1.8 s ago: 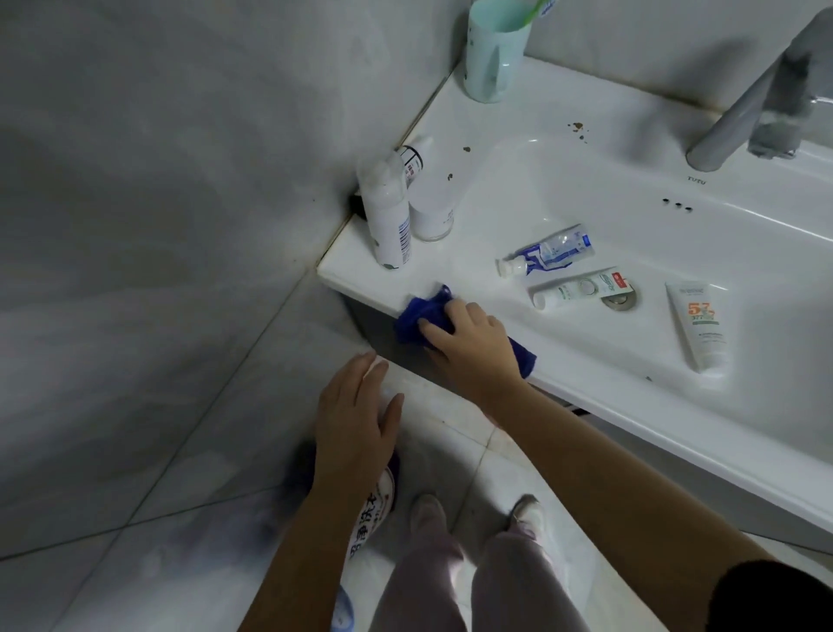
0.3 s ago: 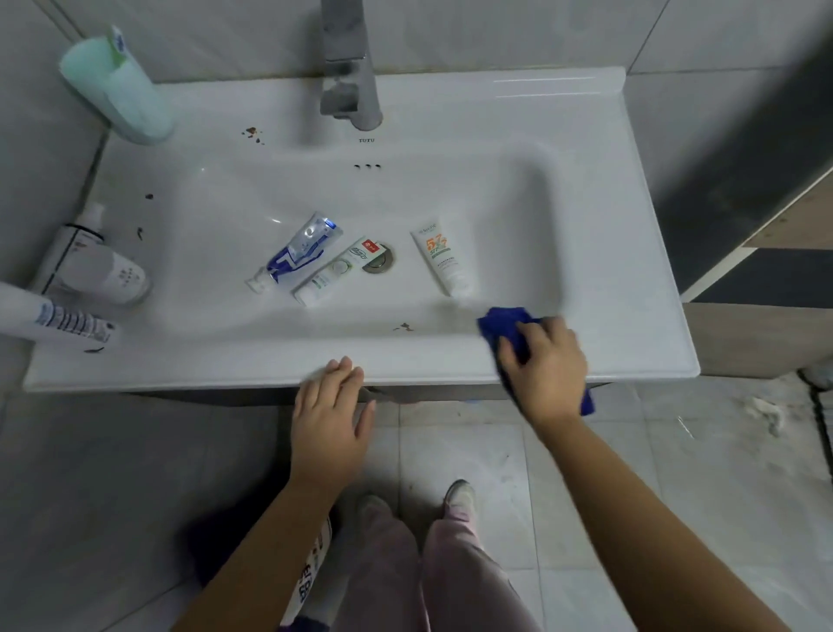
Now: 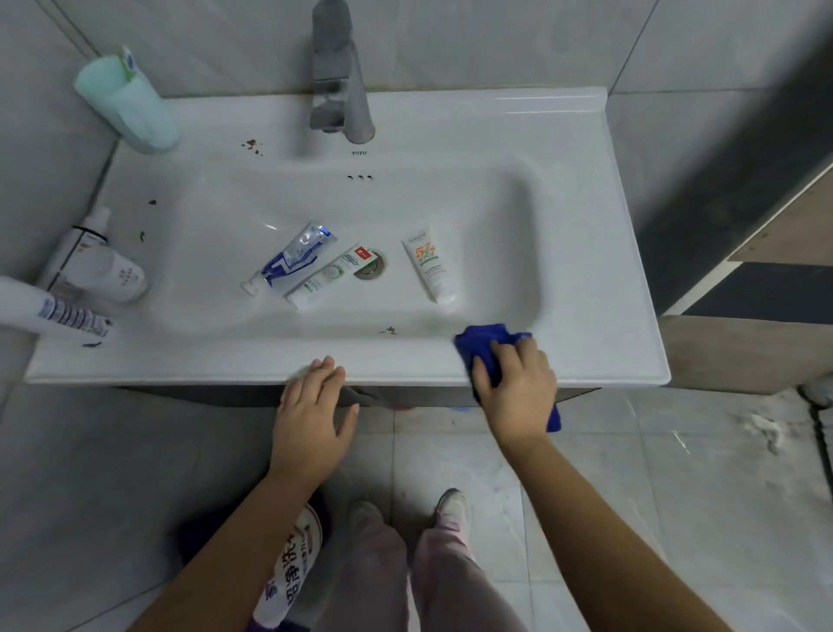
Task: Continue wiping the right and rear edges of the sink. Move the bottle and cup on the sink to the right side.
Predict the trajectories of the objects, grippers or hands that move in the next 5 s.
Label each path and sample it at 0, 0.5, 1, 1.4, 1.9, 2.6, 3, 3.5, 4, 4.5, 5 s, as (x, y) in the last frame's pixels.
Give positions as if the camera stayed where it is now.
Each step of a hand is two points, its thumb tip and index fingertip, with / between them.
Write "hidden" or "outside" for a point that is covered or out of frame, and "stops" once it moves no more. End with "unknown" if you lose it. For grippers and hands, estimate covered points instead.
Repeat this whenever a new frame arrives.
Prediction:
blue cleaning cloth: (495, 357) (470, 354) (349, 364) (185, 364) (170, 340) (373, 319) (615, 277) (700, 252) (731, 186) (353, 148) (195, 226)
tall white bottle with clear cap: (47, 313) (47, 313) (47, 313) (47, 313) (47, 313) (162, 297) (473, 227) (615, 196) (608, 213) stops
left hand: (353, 402)/(337, 377) (342, 402)/(332, 370) (216, 436)/(219, 408) (91, 451)/(94, 428) (41, 332)/outside (156, 296)/(91, 267) (496, 224)/(472, 184) (653, 194)/(641, 158) (618, 196)/(588, 150) (226, 212)/(206, 190) (106, 270)/(64, 237)
right hand: (484, 355)/(496, 356) (461, 354)/(476, 358) (336, 365)/(356, 364) (170, 374)/(195, 366) (159, 331)/(178, 316) (367, 304)/(382, 302) (615, 263)/(630, 264) (703, 233)/(713, 236) (738, 164)/(754, 163) (345, 131)/(358, 124) (183, 207)/(193, 205)

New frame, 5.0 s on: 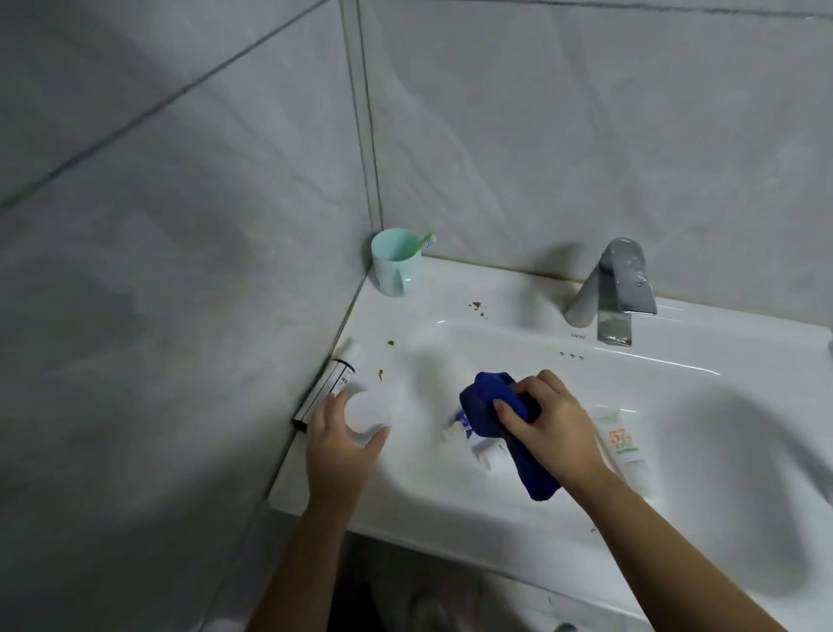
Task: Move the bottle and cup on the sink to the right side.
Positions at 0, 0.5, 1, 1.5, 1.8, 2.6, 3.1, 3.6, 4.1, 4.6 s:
blue cleaning cloth: (505, 420) (585, 408) outside outside outside (781, 400) (535, 403) (524, 406) (766, 406) outside
small white round jar: (367, 414) (422, 399) (768, 363) (828, 382) (820, 400) stops
dark spray bottle with white label: (324, 391) (324, 391) (324, 391) (324, 391) (324, 391) (324, 391) (324, 391) (342, 380) (608, 320) (827, 311)
left hand: (386, 424)/(363, 388) (453, 410)/(415, 374) (819, 392)/(789, 329) outside outside/(822, 371) (622, 421)/(600, 396) (362, 397)/(333, 384) (345, 400)/(331, 375) (618, 349)/(607, 297) outside
right hand: (499, 401)/(505, 399) (578, 394)/(585, 392) outside outside outside (771, 384)/(778, 382) (526, 392)/(533, 387) (516, 396)/(523, 392) (750, 395)/(782, 391) outside

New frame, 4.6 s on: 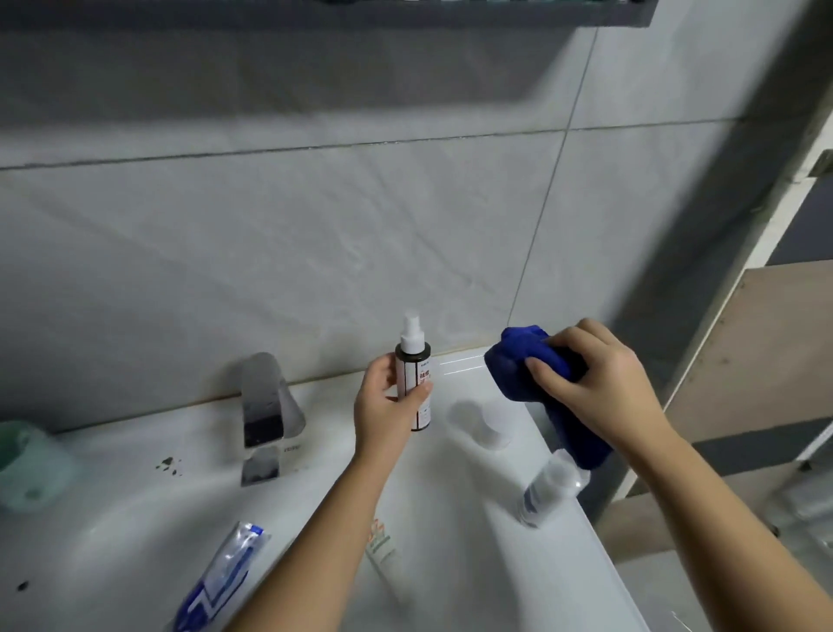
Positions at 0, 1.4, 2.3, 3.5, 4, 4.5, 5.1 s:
blue cleaning cloth: (540, 378) (381, 448) (132, 512) (556, 462) (534, 387) (518, 385) (455, 613)
dark spray bottle with white label: (414, 378) (447, 374) stops
mint green cup with toothbrush: (31, 466) (31, 466) (15, 461) (409, 403) (388, 383) stops
left hand: (429, 383)/(408, 358) (265, 474)/(256, 455) (25, 496)/(26, 502) (387, 455)/(379, 454) (388, 416)/(384, 420) (403, 425)/(395, 429) outside
right hand: (532, 363)/(539, 357) (371, 431)/(379, 429) (119, 495)/(134, 487) (548, 439)/(556, 442) (527, 370)/(535, 367) (507, 370)/(514, 366) (446, 596)/(450, 585)

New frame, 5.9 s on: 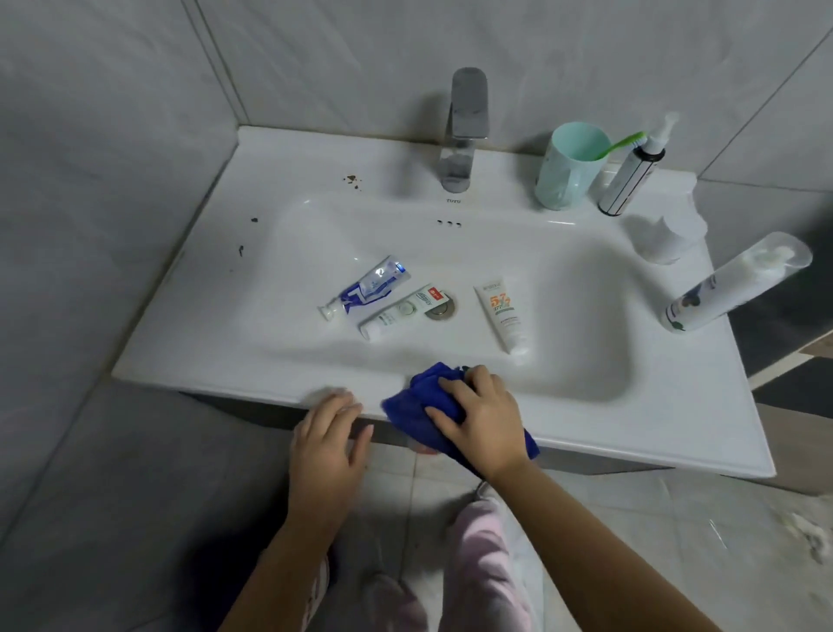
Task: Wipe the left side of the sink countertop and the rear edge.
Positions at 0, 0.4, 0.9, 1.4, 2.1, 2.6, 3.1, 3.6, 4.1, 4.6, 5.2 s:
blue cleaning cloth: (436, 409) (579, 390) (434, 396) (339, 384) (356, 392) (151, 387) (181, 377) (258, 315) (401, 202) (382, 182) (376, 180)
left hand: (367, 424)/(360, 409) (356, 439)/(354, 427) (346, 438)/(342, 418) (291, 445)/(289, 426) (238, 491)/(228, 475) (145, 475)/(139, 458) (147, 439)/(136, 428) (188, 336)/(180, 338) (284, 217)/(276, 215) (304, 204)/(298, 188) (308, 208)/(301, 182)
right hand: (432, 405)/(444, 385) (578, 390)/(592, 364) (419, 402)/(427, 387) (324, 393)/(336, 380) (343, 405)/(350, 382) (142, 392)/(141, 370) (170, 383)/(177, 372) (241, 293)/(244, 285) (408, 177)/(426, 173) (382, 175)/(388, 169) (369, 175)/(380, 176)

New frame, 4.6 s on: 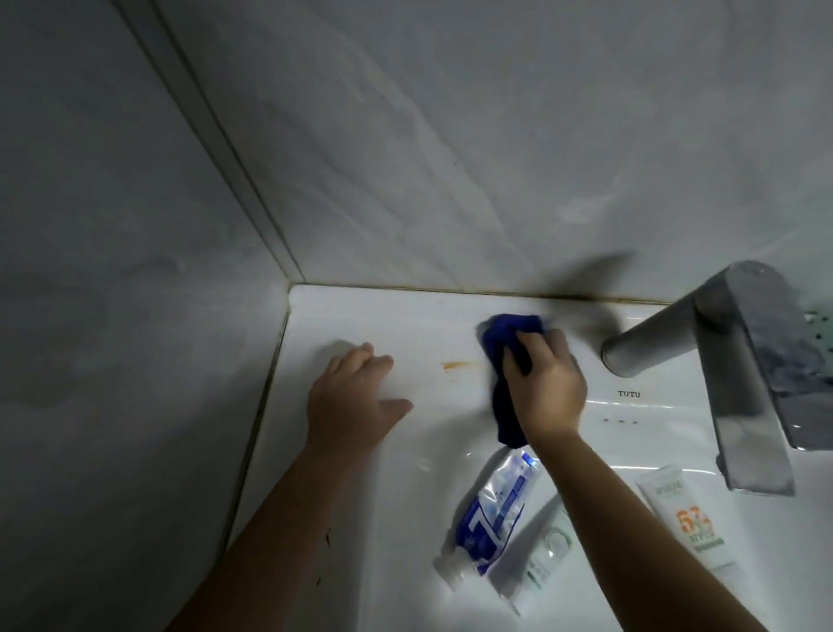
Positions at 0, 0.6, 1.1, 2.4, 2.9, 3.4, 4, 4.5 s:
blue cleaning cloth: (510, 362) (504, 365) (424, 360) (566, 373) (456, 355) (379, 370) (462, 321) (391, 373)
left hand: (403, 414)/(384, 374) (406, 413)/(388, 368) (406, 418)/(390, 371) (406, 410)/(387, 368) (354, 423)/(329, 385) (353, 404)/(330, 367) (349, 408)/(331, 377) (287, 495)/(281, 483)
right hand: (511, 353)/(518, 341) (497, 361)/(505, 352) (423, 362)/(430, 353) (568, 366)/(577, 367) (451, 357)/(459, 353) (375, 375)/(382, 362) (452, 313)/(460, 299) (376, 371)/(376, 351)

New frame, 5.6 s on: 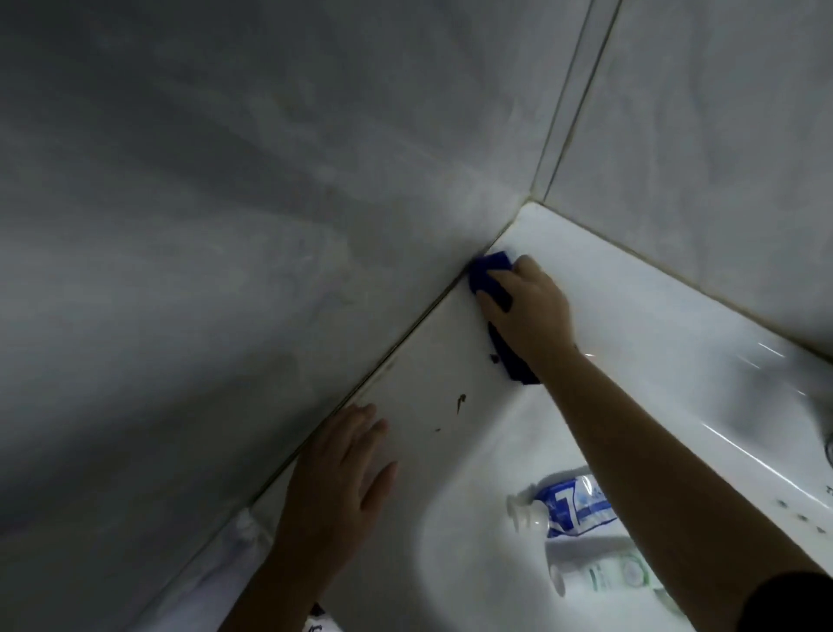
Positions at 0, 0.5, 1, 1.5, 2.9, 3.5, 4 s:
blue cleaning cloth: (498, 302) (438, 393) (464, 381) (507, 320) (462, 470) (496, 310) (356, 451)
left hand: (396, 451)/(385, 423) (397, 486)/(380, 436) (396, 488)/(381, 438) (394, 487)/(379, 440) (400, 484)/(378, 438) (394, 487)/(379, 440) (285, 620)/(286, 571)
right hand: (487, 291)/(495, 276) (429, 389)/(429, 372) (457, 369)/(456, 351) (493, 305)/(501, 286) (450, 452)/(471, 435) (484, 293)/(497, 272) (337, 457)/(344, 424)

